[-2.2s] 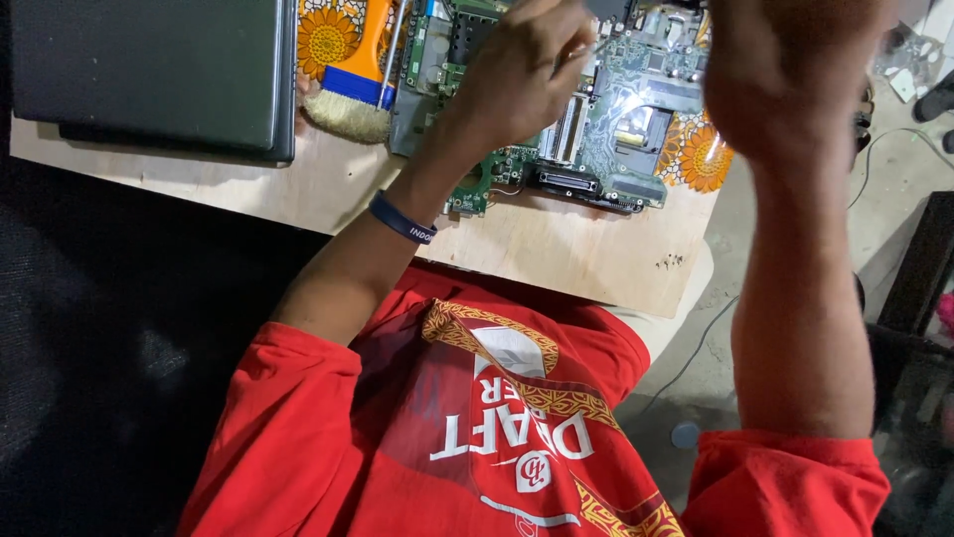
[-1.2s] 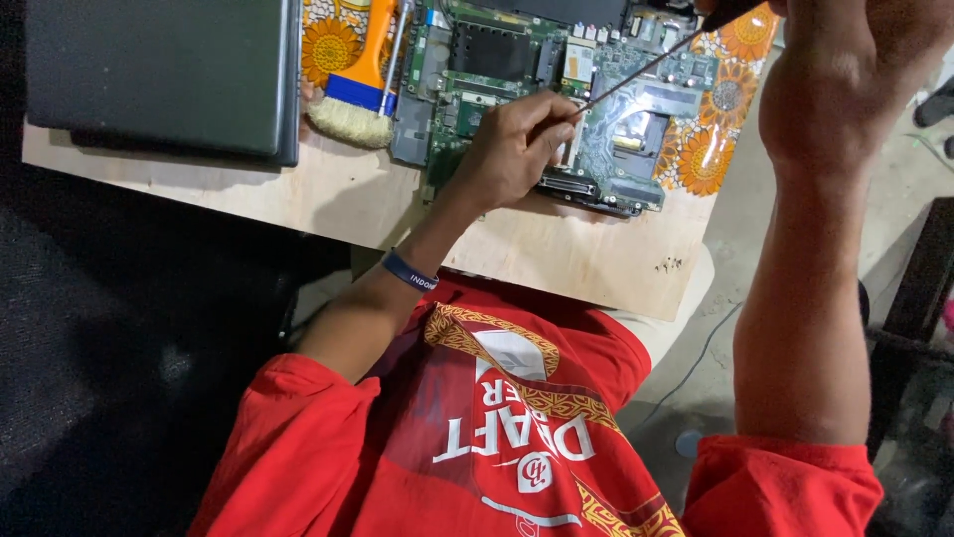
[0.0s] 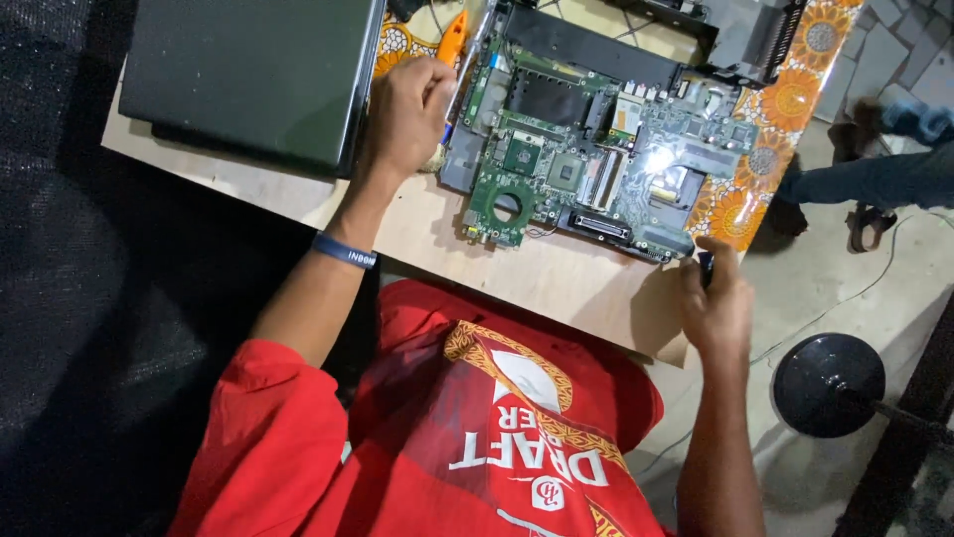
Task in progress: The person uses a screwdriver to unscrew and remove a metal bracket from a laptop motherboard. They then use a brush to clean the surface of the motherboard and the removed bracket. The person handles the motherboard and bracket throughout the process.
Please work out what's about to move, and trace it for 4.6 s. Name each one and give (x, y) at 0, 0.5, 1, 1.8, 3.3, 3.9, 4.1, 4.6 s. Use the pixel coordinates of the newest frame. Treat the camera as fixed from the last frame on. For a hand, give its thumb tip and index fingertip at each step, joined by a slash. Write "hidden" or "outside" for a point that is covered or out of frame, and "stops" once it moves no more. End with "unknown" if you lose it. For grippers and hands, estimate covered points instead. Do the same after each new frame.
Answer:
screwdriver with black and blue handle: (705, 273) (690, 273) (688, 275) (705, 277) (727, 266) (565, 306) (556, 312) (646, 303)
small wireless card with white label: (626, 119) (626, 119) (628, 119) (630, 120) (563, 200) (528, 271) (509, 279) (410, 170)
left hand: (444, 81)/(448, 91) outside/(626, 2) (719, 27)/(725, 37) (622, 134)/(661, 89) (556, 196)/(553, 188) (525, 280)/(537, 264) (498, 275)/(509, 256) (411, 195)/(398, 161)
right hand: (692, 263)/(699, 239) (680, 267)/(691, 244) (679, 266)/(692, 246) (689, 268)/(695, 239) (710, 251)/(725, 227) (549, 292)/(545, 276) (542, 299)/(535, 278) (629, 287)/(631, 272)

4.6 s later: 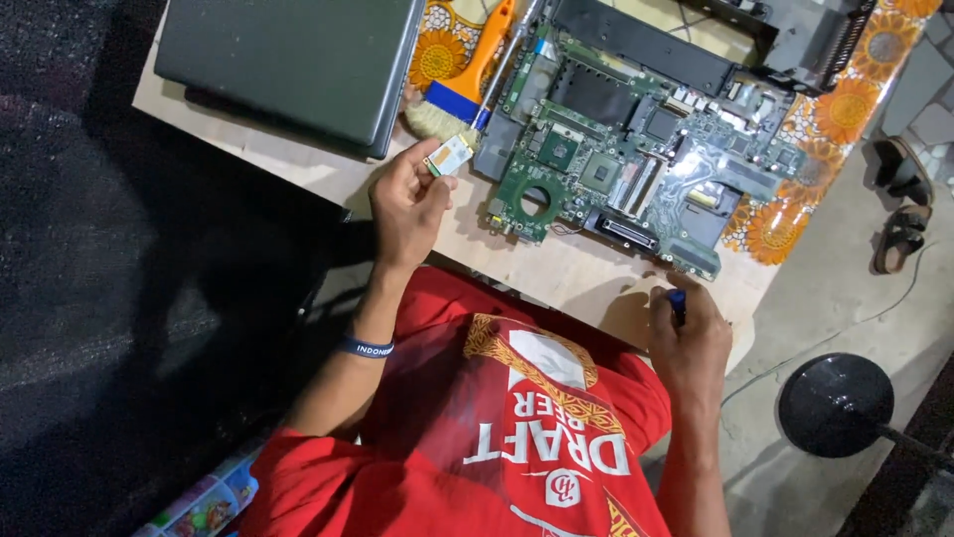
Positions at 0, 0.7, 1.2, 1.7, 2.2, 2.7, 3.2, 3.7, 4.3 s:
screwdriver with black and blue handle: (677, 310) (705, 297) (696, 300) (721, 295) stops
small wireless card with white label: (449, 155) (748, 1) hidden hidden hidden hidden hidden hidden hidden
left hand: (446, 181)/(436, 145) (725, 11)/outside unknown
right hand: (660, 293)/(664, 278) (695, 283)/(709, 266) (687, 295)/(704, 270) (704, 279)/(732, 257) (701, 272)/(719, 253) (705, 270)/(725, 247) (703, 281)/(727, 251) (704, 283)/(727, 255) (696, 281)/(721, 255)

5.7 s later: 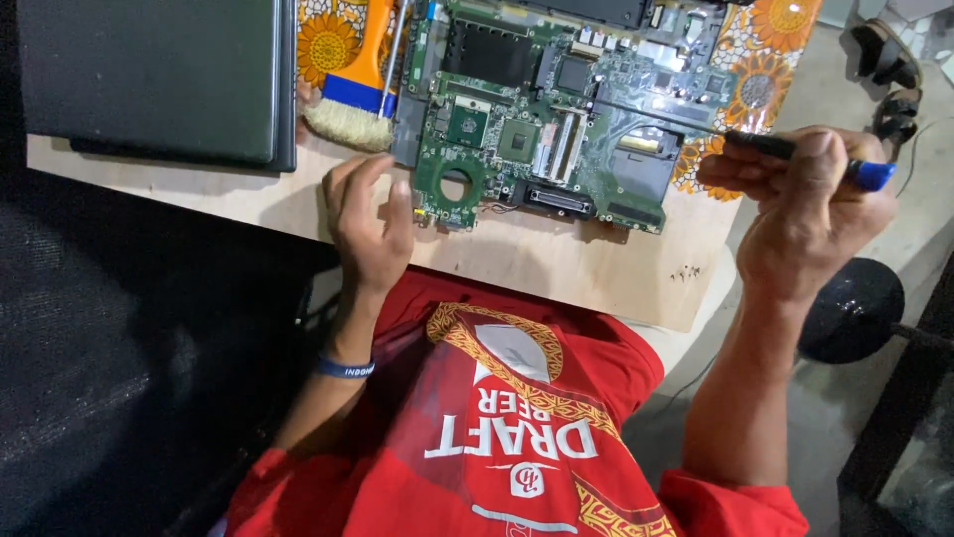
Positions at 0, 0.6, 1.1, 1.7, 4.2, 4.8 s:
screwdriver with black and blue handle: (738, 139) (728, 142) (726, 141) (734, 141) (795, 249) (682, 279)
left hand: (399, 182)/(391, 160) (405, 194)/(388, 168) (405, 194)/(389, 169) (405, 195)/(390, 168) (496, 5)/(502, 7) (416, 204)/(407, 189)
right hand: (823, 137)/(790, 140) (804, 139)/(785, 148) (803, 137)/(787, 149) (817, 136)/(793, 148) (887, 282)/(817, 259) (686, 219)/(675, 221)

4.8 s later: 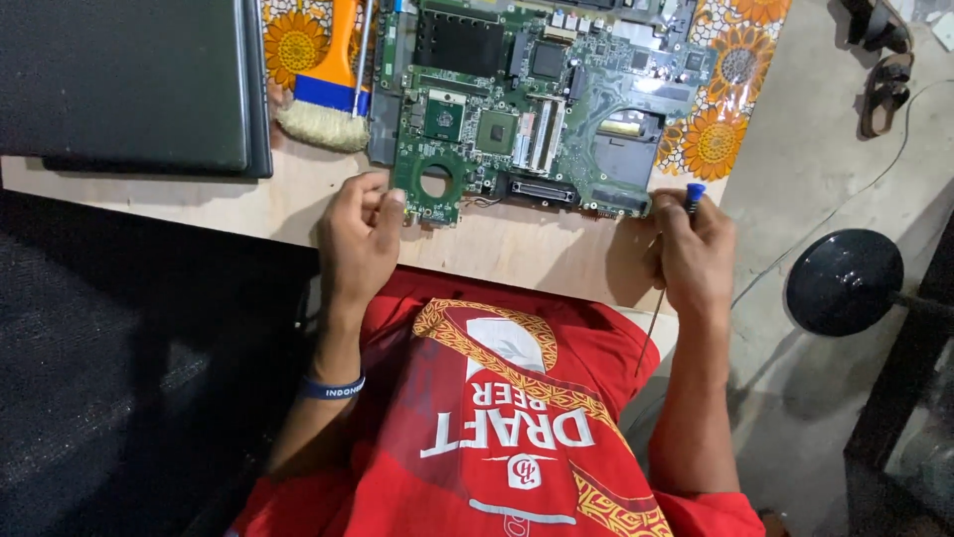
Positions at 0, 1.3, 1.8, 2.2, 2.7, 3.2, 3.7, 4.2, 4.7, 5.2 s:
green laptop motherboard: (537, 101) (528, 121) (520, 156) (531, 229) (534, 165) (502, 160) (492, 167) (499, 170) (501, 169) (514, 166)
screwdriver with black and blue handle: (671, 261) (643, 267) (682, 286) (789, 263) (727, 221) (704, 289) (713, 280) (712, 276) (714, 276) (724, 278)
left hand: (397, 200)/(387, 186) (383, 256)/(378, 223) (366, 264)/(373, 230) (299, 256)/(333, 219) (410, 202)/(409, 216) (376, 209)/(395, 175) (364, 210)/(374, 220) (363, 217)/(387, 202) (369, 221)/(385, 171) (354, 228)/(378, 233)
right hand: (671, 200)/(661, 202) (638, 227)/(642, 210) (647, 276)/(675, 230) (761, 227)/(758, 233) (761, 134)/(751, 162) (695, 229)/(686, 213) (687, 230)/(688, 207) (684, 228)/(687, 206) (685, 228)/(689, 206) (695, 226)/(709, 201)

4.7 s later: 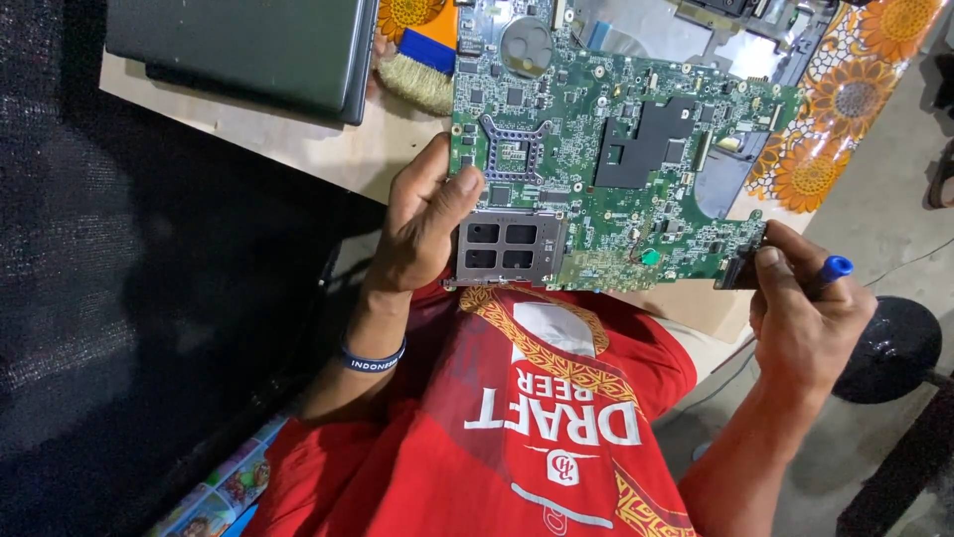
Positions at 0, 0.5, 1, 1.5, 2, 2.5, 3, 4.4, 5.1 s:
green laptop motherboard: (599, 152) (612, 152) (621, 152) (625, 158) (631, 166) (742, 239) (684, 192) (663, 106) (650, 105)
screwdriver with black and blue handle: (790, 303) (798, 306) (815, 311) (817, 312) (826, 312) (895, 309) (809, 308) (667, 277) (818, 278)
left hand: (475, 174)/(497, 128) (455, 179)/(471, 191) (488, 252)/(510, 161) (486, 247)/(508, 168) (484, 246)/(506, 180) (526, 263)/(562, 217) (516, 208)/(537, 164) (537, 54)/(543, 18) (530, 58)/(537, 23)
right hand: (769, 249)/(777, 227) (778, 249)/(799, 226) (799, 252)/(816, 222) (804, 255)/(825, 231) (813, 255)/(831, 237) outside/(892, 187) (832, 277)/(819, 205) (693, 214)/(682, 254) (868, 281)/(885, 223)

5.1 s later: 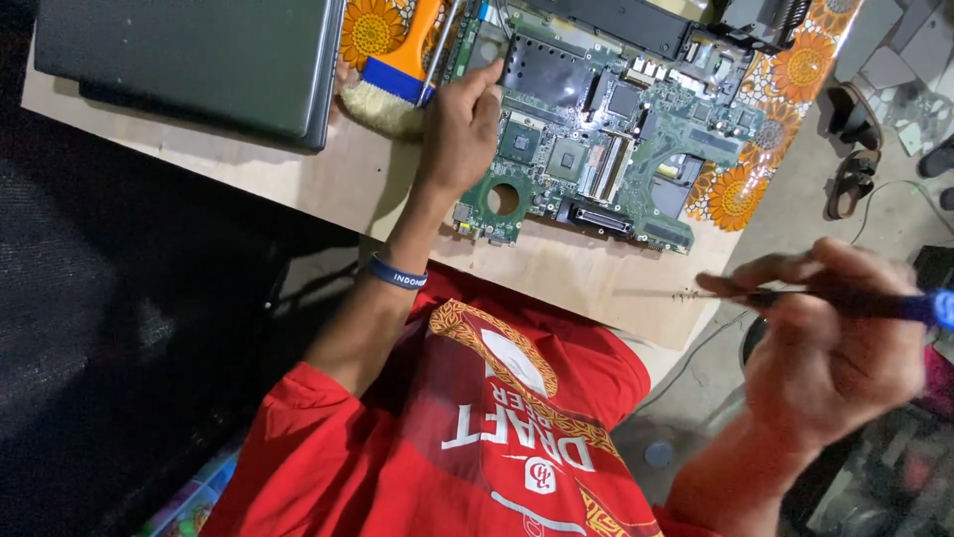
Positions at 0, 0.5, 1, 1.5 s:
screwdriver with black and blue handle: (760, 298) (644, 79) (566, 73) (547, 60)
left hand: (493, 91)/(498, 59) (507, 128)/(485, 64) (487, 169)/(467, 124) (486, 178)/(470, 136)
right hand: (802, 302)/(809, 250) (678, 67)/(758, 14) (607, 57)/(644, 12) (590, 41)/outside

